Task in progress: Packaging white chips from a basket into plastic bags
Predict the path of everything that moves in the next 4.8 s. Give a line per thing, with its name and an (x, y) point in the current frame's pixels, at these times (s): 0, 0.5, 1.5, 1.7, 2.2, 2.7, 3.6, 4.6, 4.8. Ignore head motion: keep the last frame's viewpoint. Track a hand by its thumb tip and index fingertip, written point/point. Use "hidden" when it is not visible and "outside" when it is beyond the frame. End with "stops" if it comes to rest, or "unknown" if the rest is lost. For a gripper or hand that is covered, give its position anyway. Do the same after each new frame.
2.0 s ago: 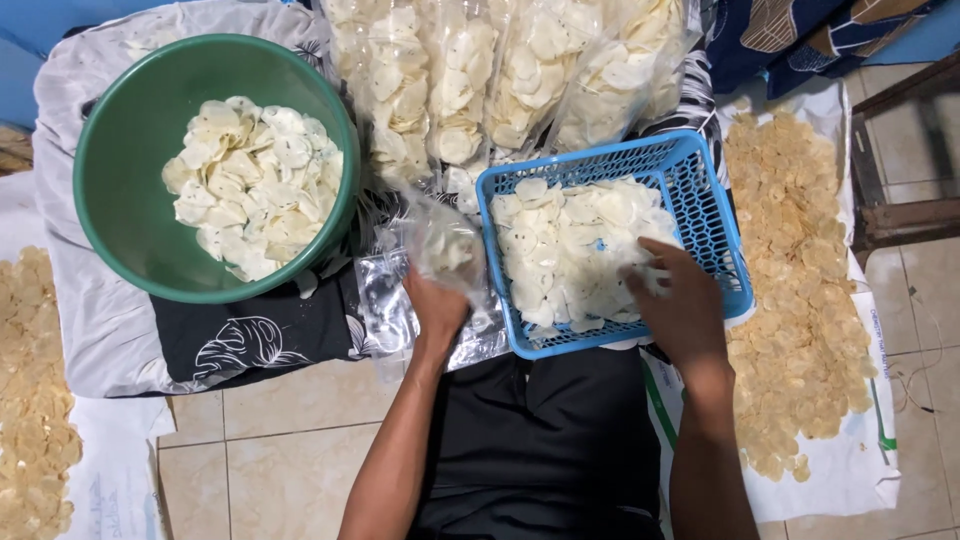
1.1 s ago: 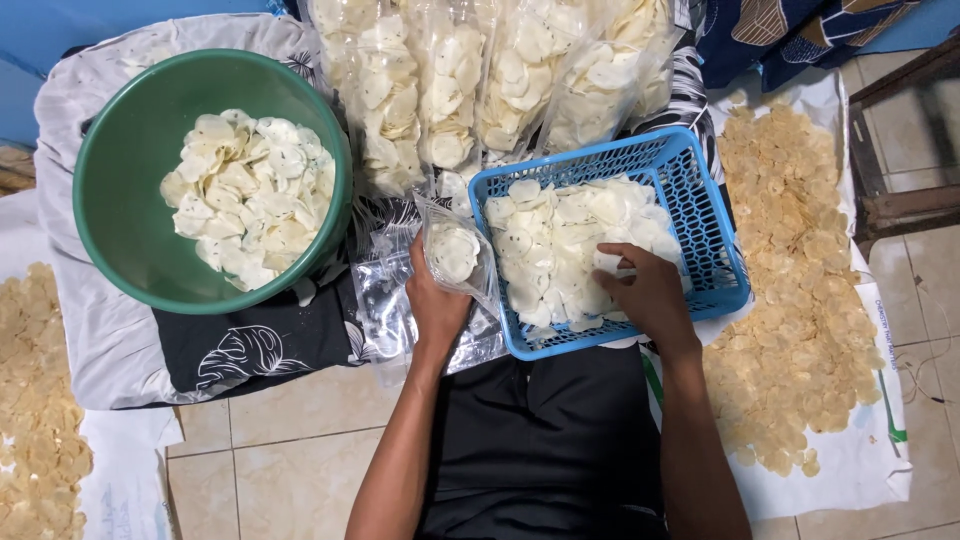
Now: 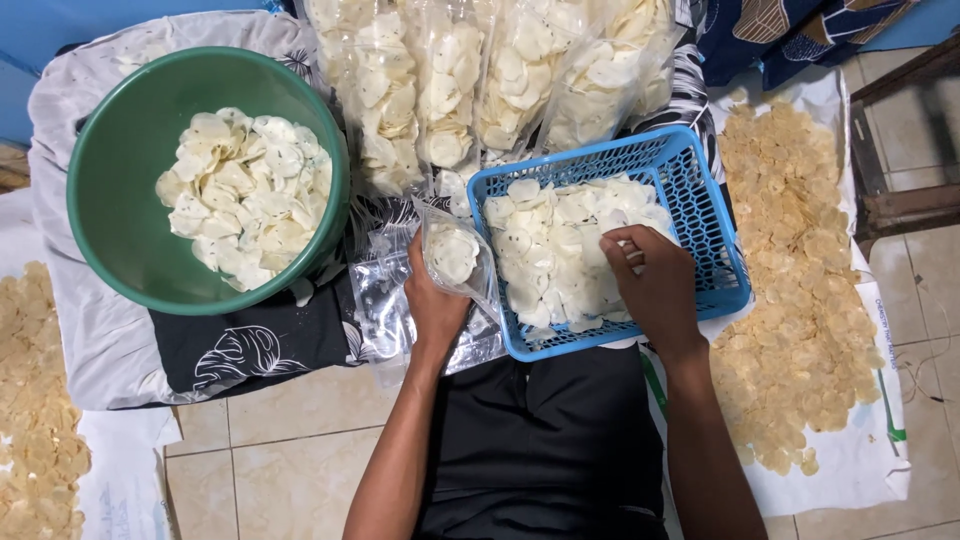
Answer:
clear plastic bag of white chips: (453, 255) (452, 254) (453, 253) (454, 251) (442, 264) (456, 255) (455, 256) (471, 272) (470, 276)
small bunch of white chips: (629, 247) (492, 224) (465, 245) hidden hidden hidden hidden hidden hidden
left hand: (480, 266)/(428, 223) (479, 271)/(430, 227) (474, 276)/(428, 228) (474, 274)/(429, 229) (468, 266)/(445, 240) (479, 270)/(446, 246) (480, 270)/(429, 227) (474, 312)/(428, 271) (481, 314)/(426, 279)
right hand: (604, 241)/(604, 241) (475, 267)/(472, 243) (471, 232)/(473, 227) (462, 226)/(474, 234) (616, 240)/(618, 239) (595, 265)/(588, 252) (590, 282)/(592, 260) (605, 283)/(607, 259) (602, 304)/(613, 275)

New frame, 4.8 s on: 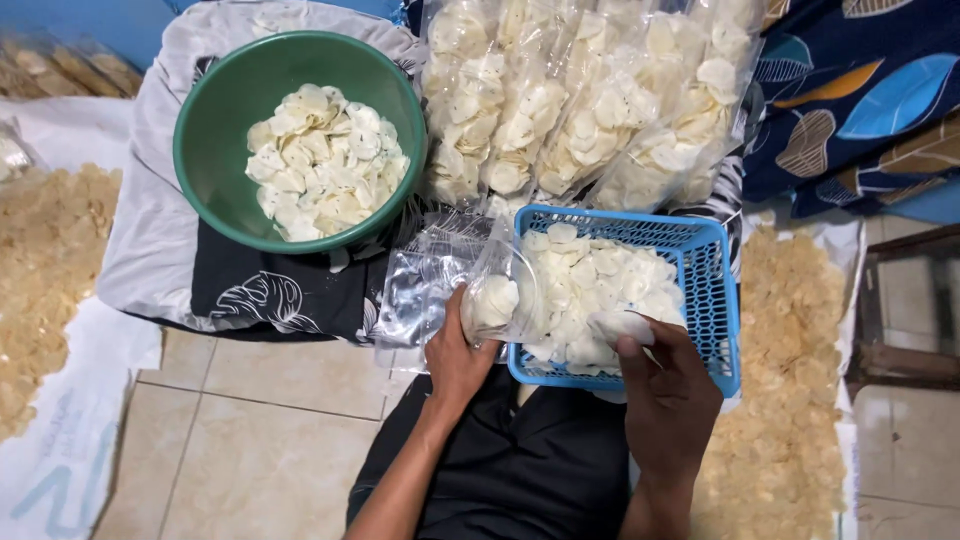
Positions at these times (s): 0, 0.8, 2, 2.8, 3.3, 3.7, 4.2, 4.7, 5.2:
small bunch of white chips: hidden hidden (626, 286) (560, 263) hidden hidden hidden hidden hidden
small bunch of white chips: hidden hidden hidden hidden hidden hidden (625, 291) (616, 288) (592, 271)
right hand: (620, 347)/(636, 325) (569, 353)/(579, 313) (629, 299)/(623, 299) (554, 252)/(556, 227) (641, 288)/(650, 274) (619, 317)/(625, 311) (635, 297)/(623, 285) (620, 288)/(623, 291) (572, 261)/(577, 247)

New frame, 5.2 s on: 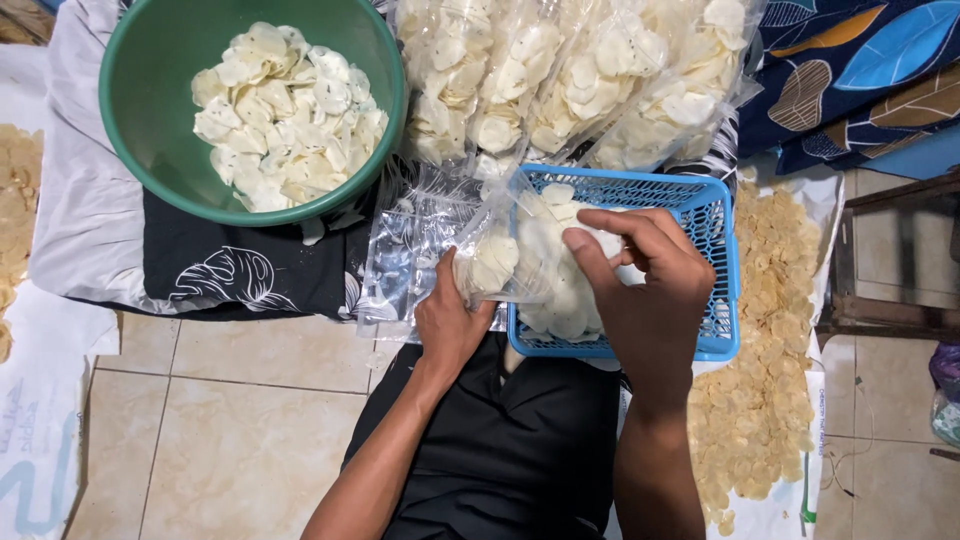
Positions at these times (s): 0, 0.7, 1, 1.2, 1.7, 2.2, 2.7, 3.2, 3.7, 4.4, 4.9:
small bunch of white chips: hidden hidden hidden hidden (630, 227) (625, 237) (598, 203) (552, 247) hidden hidden hidden
small bunch of white chips: hidden hidden hidden hidden hidden hidden hidden hidden hidden (627, 236) (583, 220)
right hand: (576, 230)/(582, 215) (653, 235)/(647, 229) (631, 260)/(640, 229) (617, 264)/(614, 246) (628, 253)/(626, 235) (606, 257)/(626, 233) (567, 275)/(588, 213) (564, 245)/(551, 243) (593, 264)/(608, 237) (636, 238)/(638, 223) (585, 221)/(570, 195)

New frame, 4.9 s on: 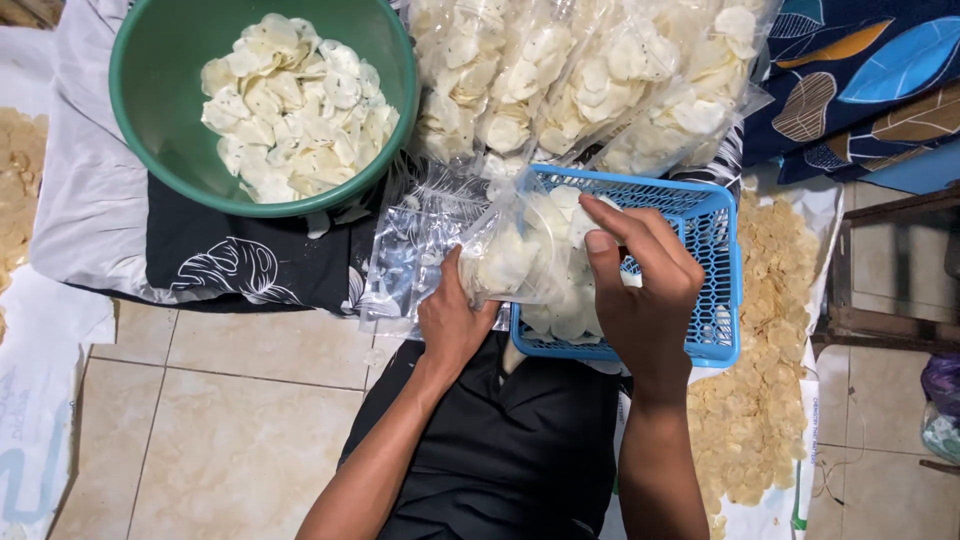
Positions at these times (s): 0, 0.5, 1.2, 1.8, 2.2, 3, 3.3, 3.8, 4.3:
right hand: (592, 219)/(578, 193) (627, 235)/(622, 219) (611, 249)/(609, 240) (576, 259)/(574, 246) (623, 226)/(623, 221) (611, 214)/(602, 203) (645, 222)/(648, 208) (625, 240)/(629, 234) (643, 230)/(645, 220)

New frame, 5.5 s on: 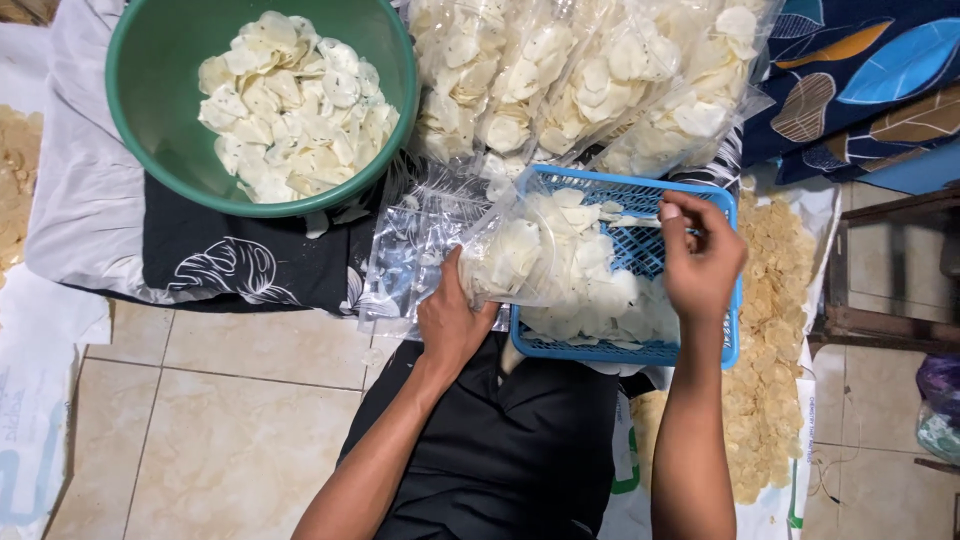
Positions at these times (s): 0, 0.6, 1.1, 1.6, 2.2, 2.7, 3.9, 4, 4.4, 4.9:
small bunch of white chips: hidden (630, 223) (620, 235) (582, 233) (549, 205) (538, 224) hidden hidden hidden hidden
small bunch of white chips: hidden hidden hidden hidden hidden hidden (631, 285) (638, 283) (628, 268) (603, 270)
right hand: (667, 211)/(663, 197) (637, 241)/(635, 233) (632, 241)/(640, 232) (577, 240)/(583, 239) (551, 198)/(562, 203) (530, 217)/(538, 217) (625, 297)/(635, 295) (636, 294)/(643, 292) (639, 285)/(639, 252) (585, 274)/(593, 259)

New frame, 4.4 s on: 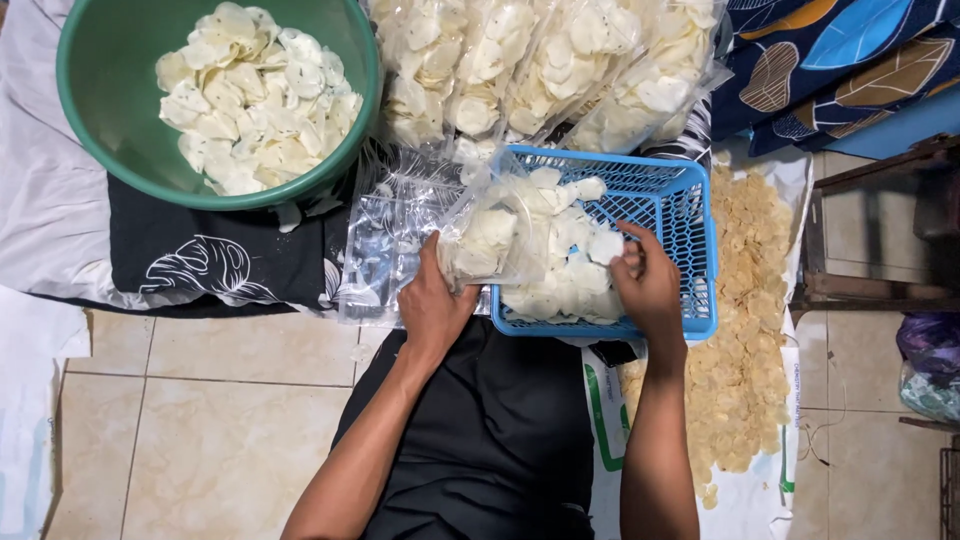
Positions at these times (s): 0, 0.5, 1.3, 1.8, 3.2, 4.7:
small bunch of white chips: (606, 246) (582, 250) (593, 221) hidden hidden hidden
right hand: (617, 262)/(615, 230) (564, 254)/(572, 239) (610, 203)/(622, 182) (604, 196)/(595, 186) (611, 207)/(608, 194) (566, 239)/(575, 237)

